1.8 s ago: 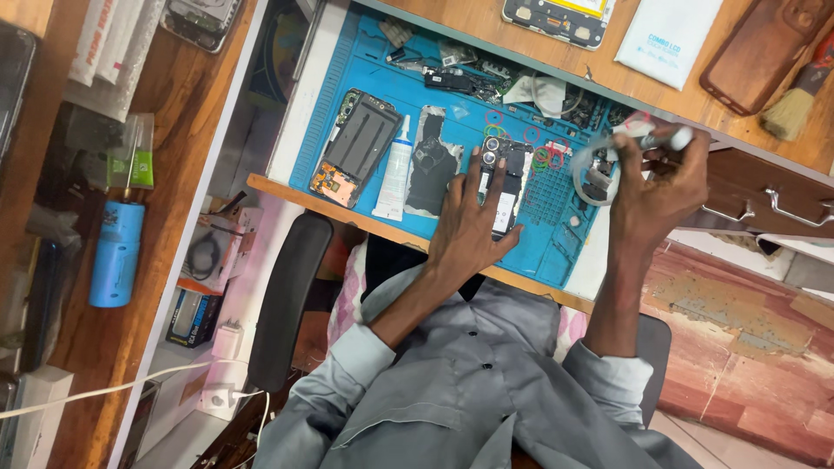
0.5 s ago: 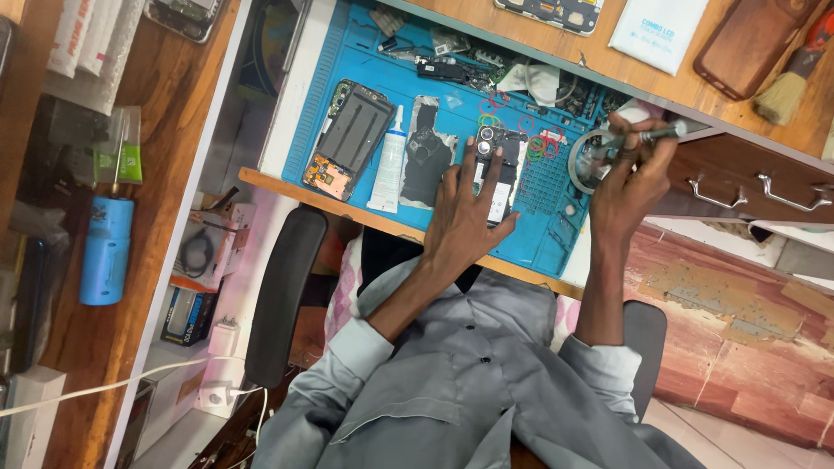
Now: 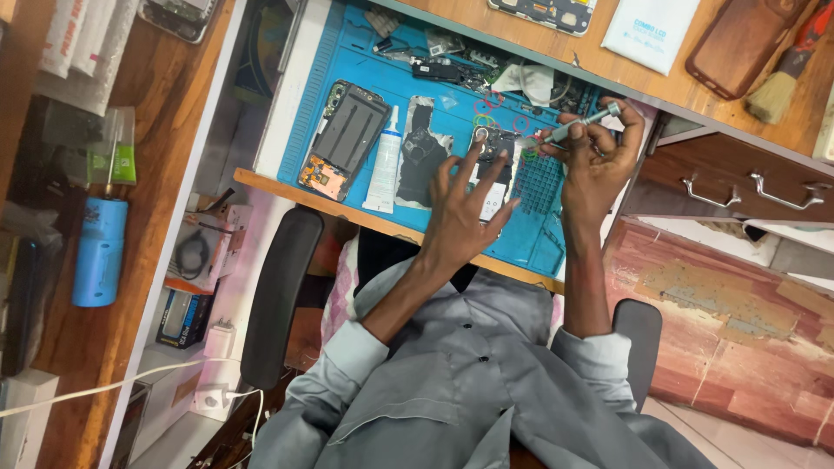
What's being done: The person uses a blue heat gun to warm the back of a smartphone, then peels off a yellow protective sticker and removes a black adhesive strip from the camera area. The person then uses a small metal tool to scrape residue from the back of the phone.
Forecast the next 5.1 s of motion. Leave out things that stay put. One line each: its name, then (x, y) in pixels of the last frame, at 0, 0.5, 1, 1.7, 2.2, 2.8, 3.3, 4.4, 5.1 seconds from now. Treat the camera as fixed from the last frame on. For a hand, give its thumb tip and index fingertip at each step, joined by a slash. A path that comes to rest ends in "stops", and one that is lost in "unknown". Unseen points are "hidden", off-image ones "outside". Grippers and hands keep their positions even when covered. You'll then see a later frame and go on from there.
small precision screwdriver: (573, 128) (605, 131) (571, 155) (679, 156) (567, 120) (549, 123) (549, 121) (553, 124) (546, 118)
left hand: (517, 204)/(502, 152) (506, 184)/(508, 169) (472, 215)/(470, 205) (482, 199)/(483, 184) (497, 200)/(490, 158) stops
right hand: (576, 120)/(609, 98) (592, 129)/(633, 95) (557, 160)/(567, 150) (671, 154)/(727, 134) (552, 124)/(606, 80) (539, 121)/(568, 78) (557, 131)/(566, 81) (538, 121)/(575, 77) (540, 126)/(550, 90)

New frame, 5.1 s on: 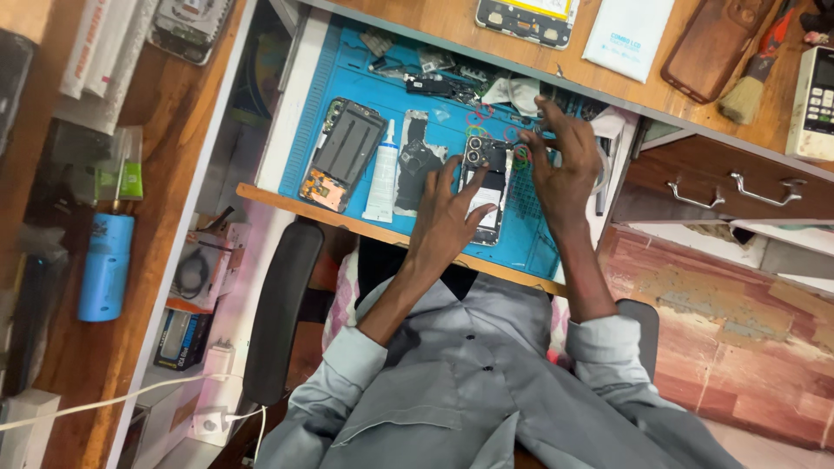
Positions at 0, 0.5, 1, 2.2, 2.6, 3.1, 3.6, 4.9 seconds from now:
small precision screwdriver: (534, 129) (531, 134) (530, 135) (530, 151) (530, 140) (506, 133) (510, 135) (548, 155)
left hand: (493, 210)/(485, 168) (491, 209)/(483, 168) (494, 211)/(485, 170) (437, 179)/(431, 178) (485, 201)/(480, 164) (483, 202)/(481, 168) (482, 202)/(480, 167) (431, 185)/(426, 182)
right hand: (529, 137)/(537, 103) (559, 145)/(541, 96) (563, 143)/(541, 95) (531, 154)/(559, 113) (528, 141)/(559, 101) (507, 143)/(505, 108) (535, 142)/(519, 93) (538, 163)/(577, 117)

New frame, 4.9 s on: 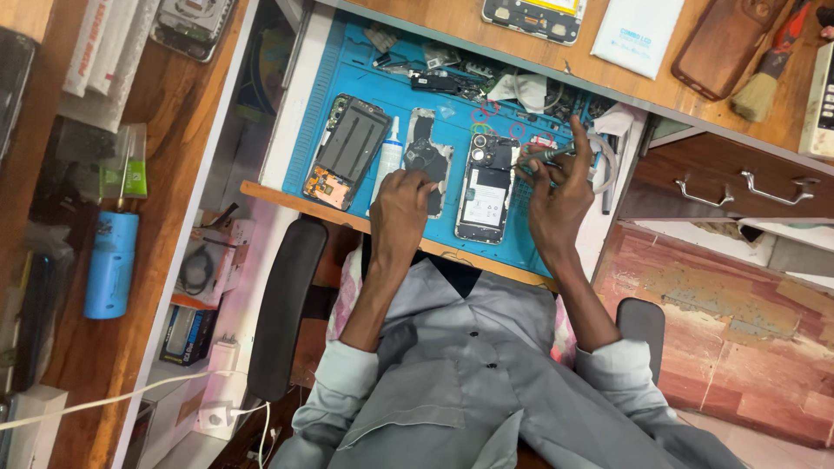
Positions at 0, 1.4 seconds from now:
small precision screwdriver: (547, 154) (527, 150)
left hand: (430, 184)/(425, 182) (469, 190)/(467, 179)
right hand: (538, 162)/(577, 116) (542, 174)/(538, 120)

